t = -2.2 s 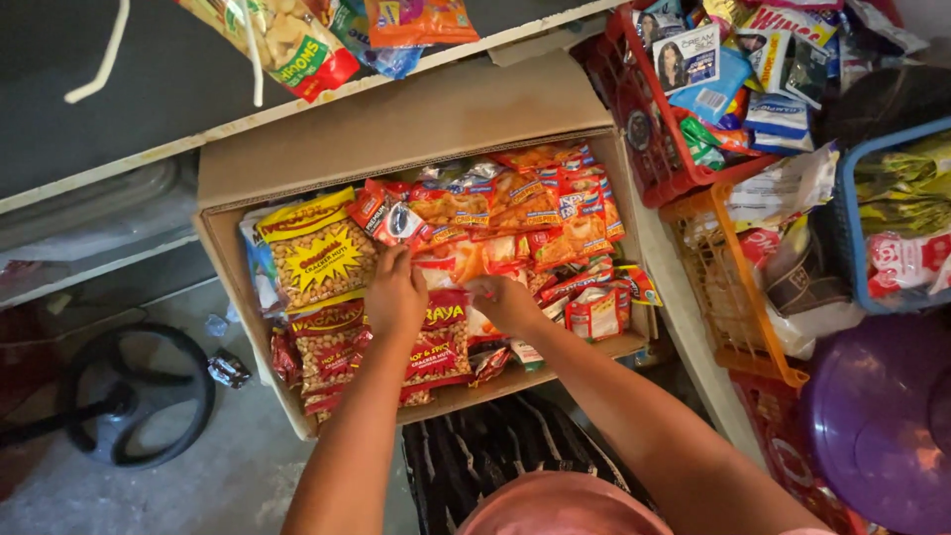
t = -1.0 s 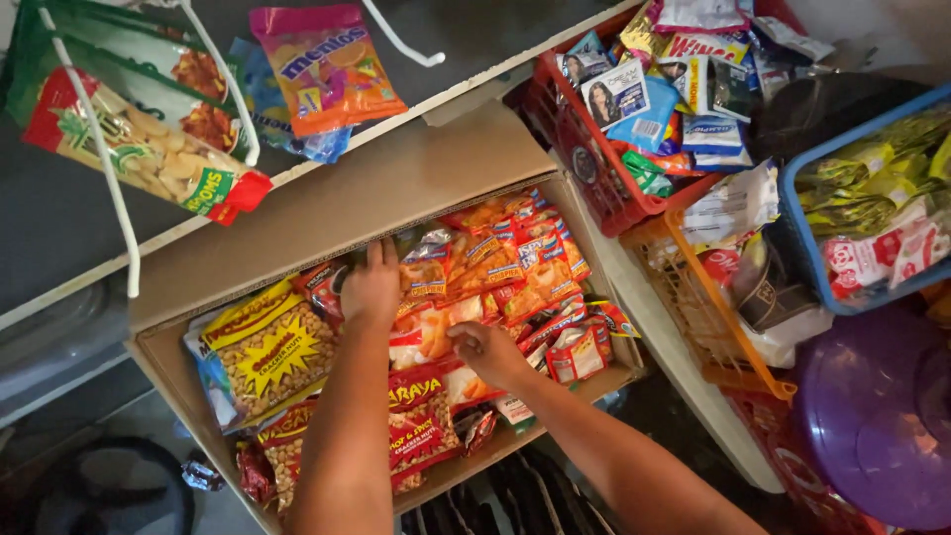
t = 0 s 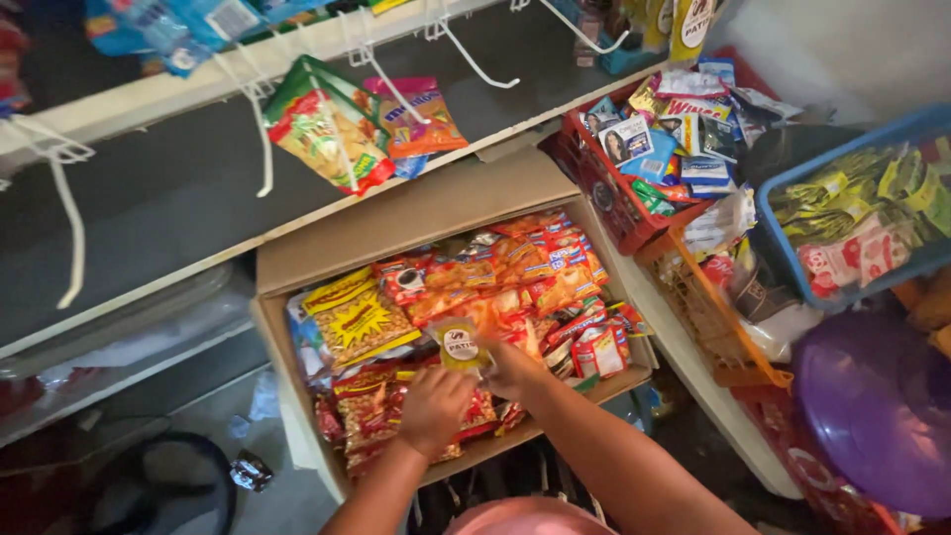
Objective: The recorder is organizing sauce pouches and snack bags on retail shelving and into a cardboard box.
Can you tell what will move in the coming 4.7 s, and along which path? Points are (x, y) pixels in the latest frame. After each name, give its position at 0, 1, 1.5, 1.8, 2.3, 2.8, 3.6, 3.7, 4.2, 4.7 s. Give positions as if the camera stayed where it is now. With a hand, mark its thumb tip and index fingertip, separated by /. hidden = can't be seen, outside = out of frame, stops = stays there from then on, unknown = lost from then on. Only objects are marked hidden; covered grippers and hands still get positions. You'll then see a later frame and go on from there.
yellow Patis fish sauce pouch: (461, 346) (515, 248) (695, 186) (764, 155) (782, 100) (782, 67) (739, 72) (726, 67) (697, 40) (695, 18)
left hand: (469, 390)/(470, 377) (496, 224)/(510, 216) (719, 135)/(723, 132) (822, 85)/(811, 79) (848, 15)/(842, 18) outside outside outside outside (683, 33)/(675, 34)
right hand: (477, 334)/(459, 343) (541, 256)/(532, 243) (785, 129)/(766, 117) (860, 85)/(838, 76) (859, 30)/(842, 20) outside (787, 5)/outside (773, 11)/(780, 1) (719, 14)/outside (702, 41)/(715, 10)

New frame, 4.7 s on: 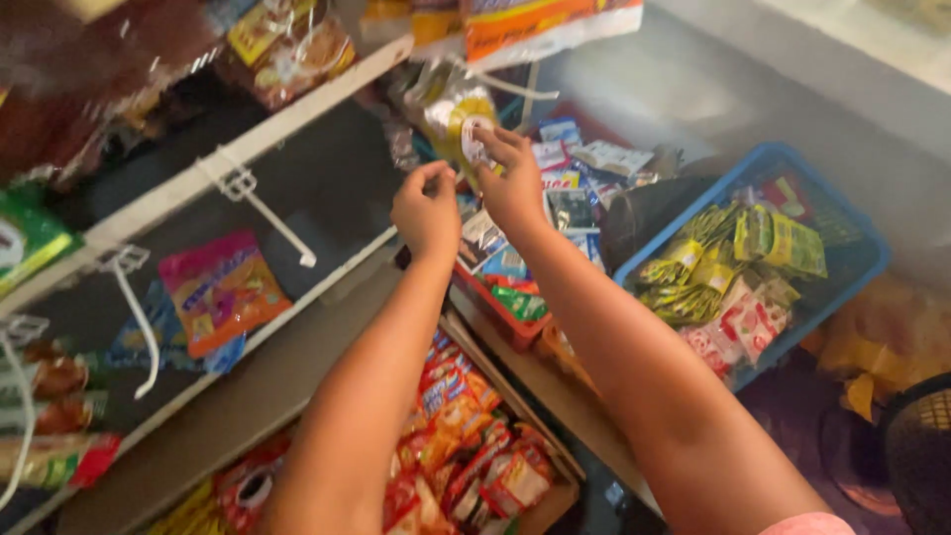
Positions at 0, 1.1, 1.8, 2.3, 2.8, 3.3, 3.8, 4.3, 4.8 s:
yellow Patis fish sauce pouch: (470, 134) hidden hidden hidden hidden (473, 154) stops
yellow Patis fish sauce pouch: hidden hidden (318, 409) (294, 459) outside (376, 505) (482, 424) (567, 261) (557, 208)
left hand: (447, 170)/(443, 169) (324, 469)/(328, 434) (305, 427)/(317, 404) (307, 498)/(312, 486) outside (349, 480)/(339, 458) (461, 386)/(463, 383) (557, 207)/(550, 201) (549, 145)/(543, 145)
right hand: (476, 168)/(476, 134) (342, 464)/(340, 452) (331, 488)/(335, 467) (342, 484)/(336, 479) (343, 531)/(343, 515) (391, 485)/(388, 477) (500, 373)/(491, 361) (577, 206)/(563, 193) (567, 145)/(558, 131)

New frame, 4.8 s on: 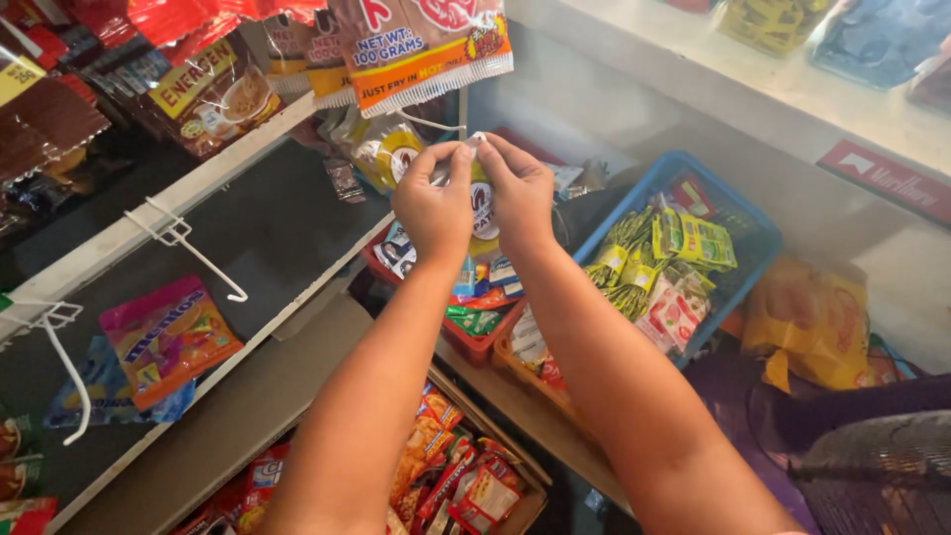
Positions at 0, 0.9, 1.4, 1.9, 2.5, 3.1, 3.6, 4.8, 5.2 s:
yellow Patis fish sauce pouch: (480, 204) (468, 197) (429, 178) (412, 177) (405, 168) stops
yellow Patis fish sauce pouch: hidden hidden hidden hidden hidden hidden hidden (335, 512) (353, 469)
left hand: (465, 146)/(461, 147) (448, 138)/(445, 144) (409, 129)/(406, 133) (390, 132)/(384, 138) (359, 255)/(352, 248) (290, 468)/(286, 447) (277, 463)/(272, 440) outside (310, 451)/(323, 442)
right hand: (485, 146)/(477, 134) (466, 135)/(458, 128) (433, 152)/(436, 132) (410, 164)/(406, 130) (407, 238)/(402, 211) (328, 460)/(325, 442) (319, 518)/(316, 487) (337, 518)/(328, 512) (381, 464)/(367, 471)

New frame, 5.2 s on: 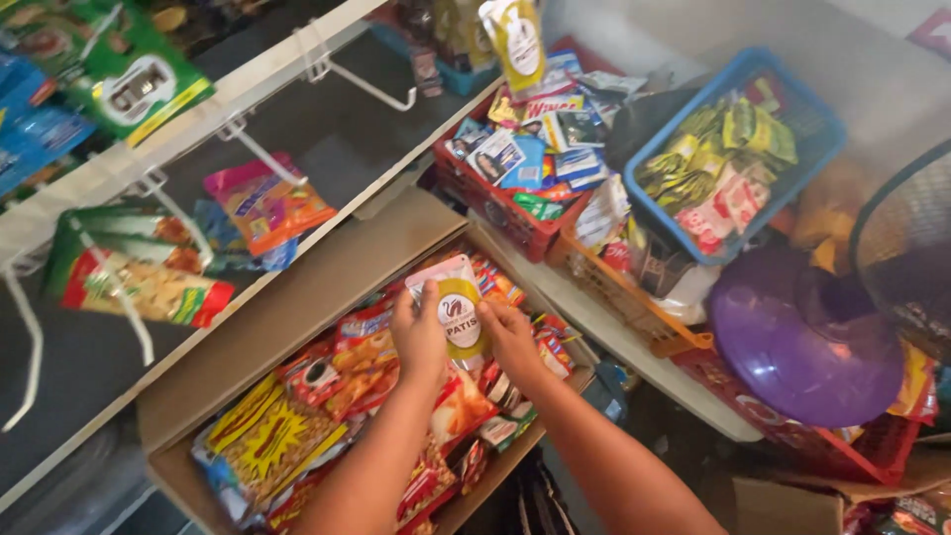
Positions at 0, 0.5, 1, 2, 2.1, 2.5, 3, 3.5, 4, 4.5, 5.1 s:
yellow Patis fish sauce pouch: (455, 312) (593, 172) (611, 61) (585, 45) (581, 48) (549, 31) (534, 33) (529, 55) stops
left hand: (429, 282)/(434, 282) (558, 147)/(554, 148) (593, 24)/(590, 25) (561, 5)/(558, 11) (555, 7)/(551, 14) (523, 7)/(516, 15) (508, 30)/(493, 34) (502, 216)/(497, 217) (491, 417)/(490, 404) (445, 491)/(445, 485) (359, 425)/(336, 400)
right hand: (483, 303)/(467, 315) (597, 143)/(578, 143) (609, 30)/(591, 31) (581, 6)/(568, 5) (574, 11)/(566, 6) (537, 51)/(539, 21) (519, 65)/(518, 26) (511, 215)/(504, 208) (503, 401)/(498, 395) (479, 465)/(470, 448) (445, 485)/(438, 467)

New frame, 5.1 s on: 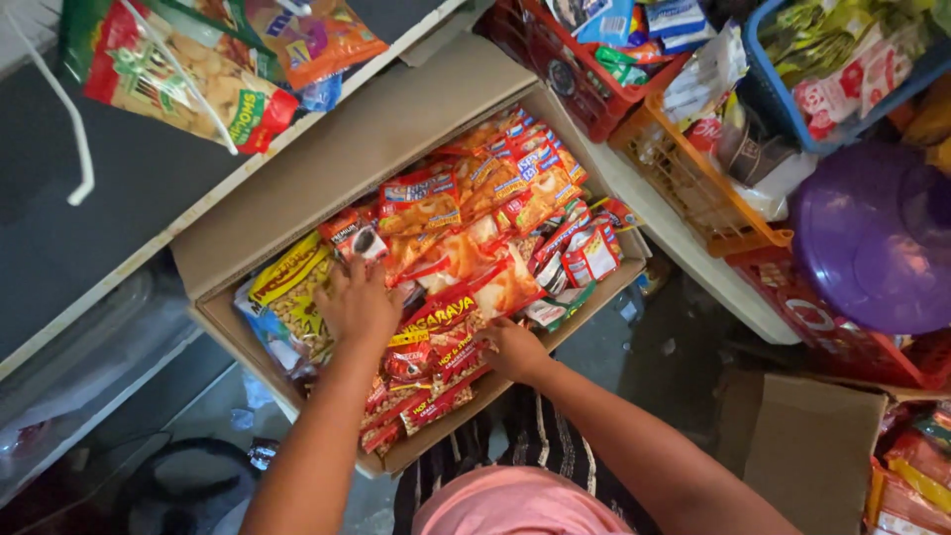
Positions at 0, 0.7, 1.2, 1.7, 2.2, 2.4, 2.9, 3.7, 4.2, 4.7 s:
red Crispy Fry breading packet: (419, 204) (427, 228) (489, 279) (418, 287) (200, 454) outside hidden hidden hidden hidden
left hand: (403, 289)/(379, 262) (449, 254)/(447, 230) (512, 301)/(491, 284) (365, 309)/(373, 297) (144, 485)/(94, 465) outside unknown
right hand: (481, 354)/(474, 338) (488, 292)/(478, 293) (491, 261)/(491, 263) (442, 233)/(428, 240) (273, 285)/(271, 274) (73, 298)/(79, 282) unknown

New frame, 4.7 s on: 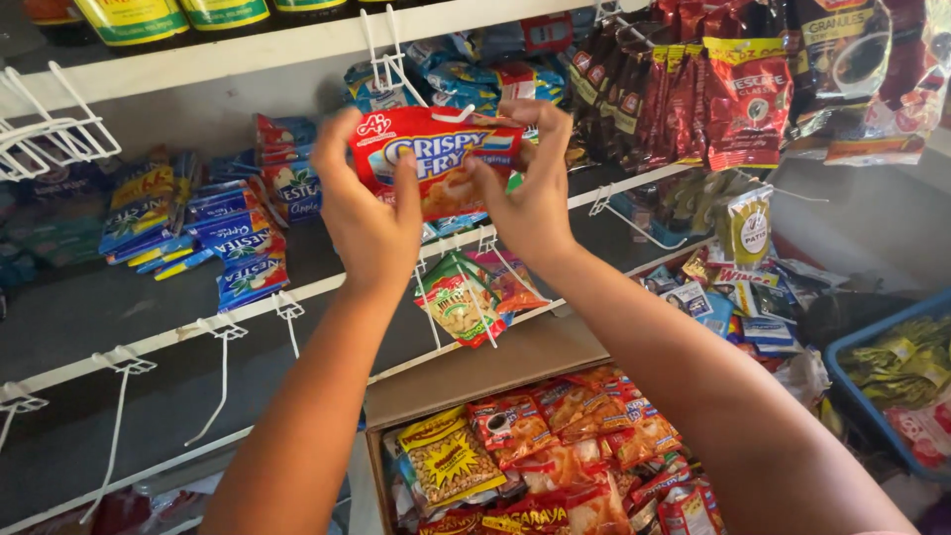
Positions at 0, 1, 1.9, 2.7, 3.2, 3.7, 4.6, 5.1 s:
red Crispy Fry breading packet: (438, 160) (401, 113) (438, 182) stops
red Crispy Fry breading packet: (514, 424) (514, 424) (514, 424) (514, 424) (503, 428) (537, 460) (569, 493) (569, 437)
left hand: (404, 151)/(348, 115) (389, 161)/(359, 94) (504, 297)/(521, 285) (564, 439)/(562, 426) (538, 463)/(531, 446) (555, 475)/(545, 472) (537, 477)/(525, 474) (543, 436)/(551, 446)
right hand: (473, 159)/(514, 111) (435, 176)/(428, 109) (543, 273)/(532, 254) (599, 435)/(590, 428) (591, 475)/(581, 473) (593, 472)/(581, 485) (602, 490)/(590, 481) (614, 428)/(607, 432)

